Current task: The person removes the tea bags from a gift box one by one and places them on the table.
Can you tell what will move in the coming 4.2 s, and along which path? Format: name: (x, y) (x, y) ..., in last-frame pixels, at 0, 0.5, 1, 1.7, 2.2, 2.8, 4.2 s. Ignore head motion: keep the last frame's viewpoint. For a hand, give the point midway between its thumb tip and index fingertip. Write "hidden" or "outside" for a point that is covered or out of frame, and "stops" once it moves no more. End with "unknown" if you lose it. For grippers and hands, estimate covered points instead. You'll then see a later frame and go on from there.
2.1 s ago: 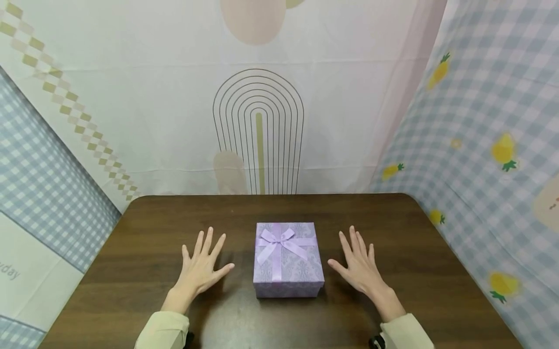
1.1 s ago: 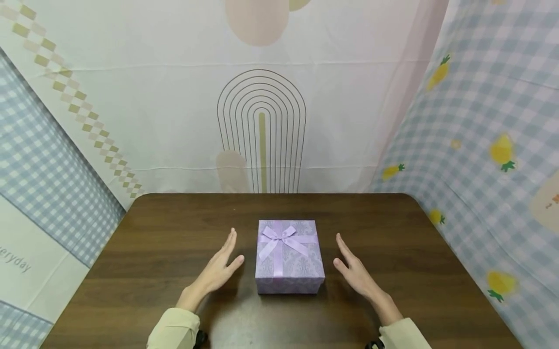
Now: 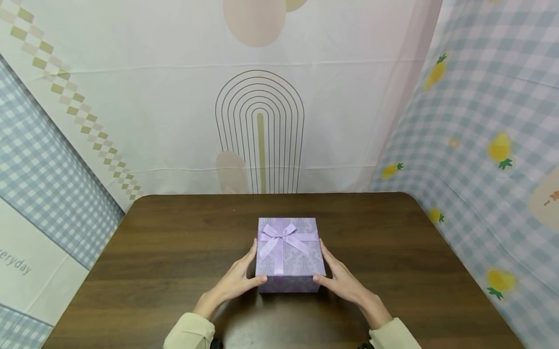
purple gift box lid with bow: (289, 247) (287, 239) (251, 233) (188, 261) (188, 275) (187, 271) (188, 270)
left hand: (264, 257) (260, 248) (225, 245) (163, 279) (164, 294) (165, 290) (265, 255)
right hand: (318, 257) (316, 248) (283, 244) (221, 268) (217, 278) (217, 277) (285, 243)

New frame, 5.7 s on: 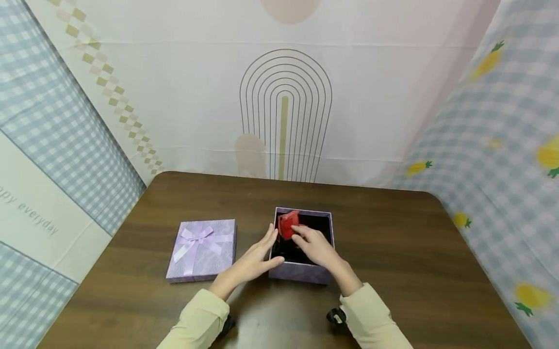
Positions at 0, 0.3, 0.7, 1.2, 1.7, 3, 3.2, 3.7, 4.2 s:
red and black tea bag: (287, 229) (308, 223) (343, 221) (363, 230) (351, 243) stops
right hand: (294, 231) (316, 228) (352, 231) (372, 237) (363, 247) (362, 245) (361, 236) (340, 225) (317, 228)

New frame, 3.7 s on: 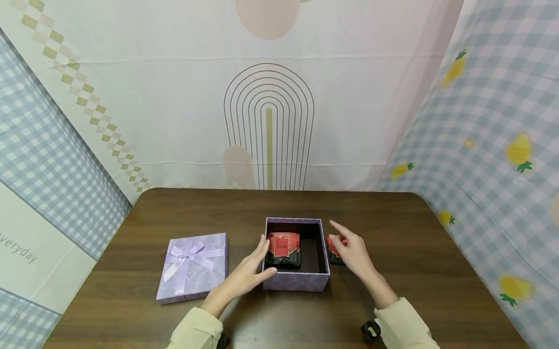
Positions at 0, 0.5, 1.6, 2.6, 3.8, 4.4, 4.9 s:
red and black tea bag: (284, 249) (284, 249) (284, 249) (281, 247) (280, 241) (282, 235) (287, 229)
right hand: (332, 229) (309, 234) (290, 250) (288, 251) (284, 244) (292, 239) (299, 234)

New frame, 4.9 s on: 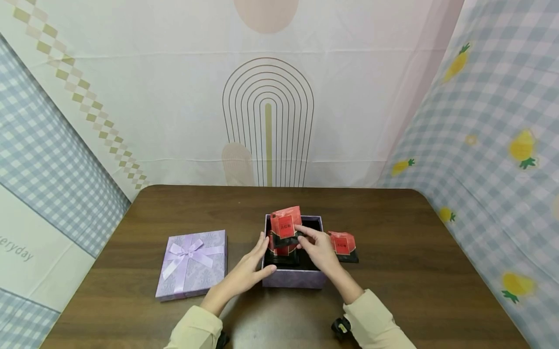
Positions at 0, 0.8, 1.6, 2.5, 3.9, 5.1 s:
red and black tea bag: (286, 227) (308, 229) (339, 235) (364, 238) (375, 246) (374, 248)
right hand: (298, 232) (322, 234) (353, 241) (376, 242) (389, 252) (368, 238)

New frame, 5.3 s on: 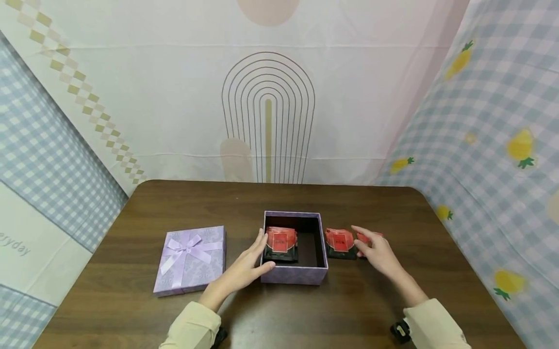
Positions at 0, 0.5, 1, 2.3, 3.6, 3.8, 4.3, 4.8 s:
red and black tea bag: (281, 243) (281, 243) (281, 243) (281, 243) (277, 239) (277, 238) (279, 233) (285, 229)
right hand: (355, 233) (335, 234) (311, 233) (286, 250) (280, 244) (279, 245) (287, 237) (296, 232)

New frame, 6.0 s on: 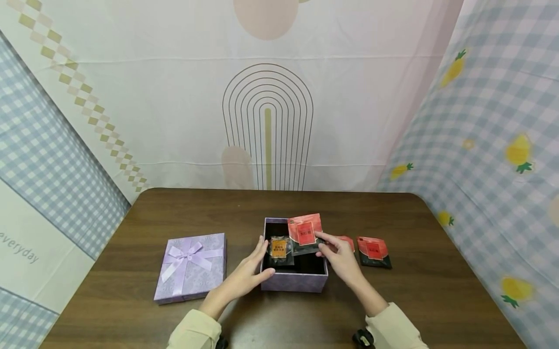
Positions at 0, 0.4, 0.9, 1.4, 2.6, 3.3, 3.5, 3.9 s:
red and black tea bag: (306, 234) (316, 232) (330, 236) (342, 236) (375, 243) (397, 249) (404, 250) (409, 252)
right hand: (318, 239) (329, 238) (344, 240) (357, 240) (387, 244) (411, 251) (416, 252) (425, 256)

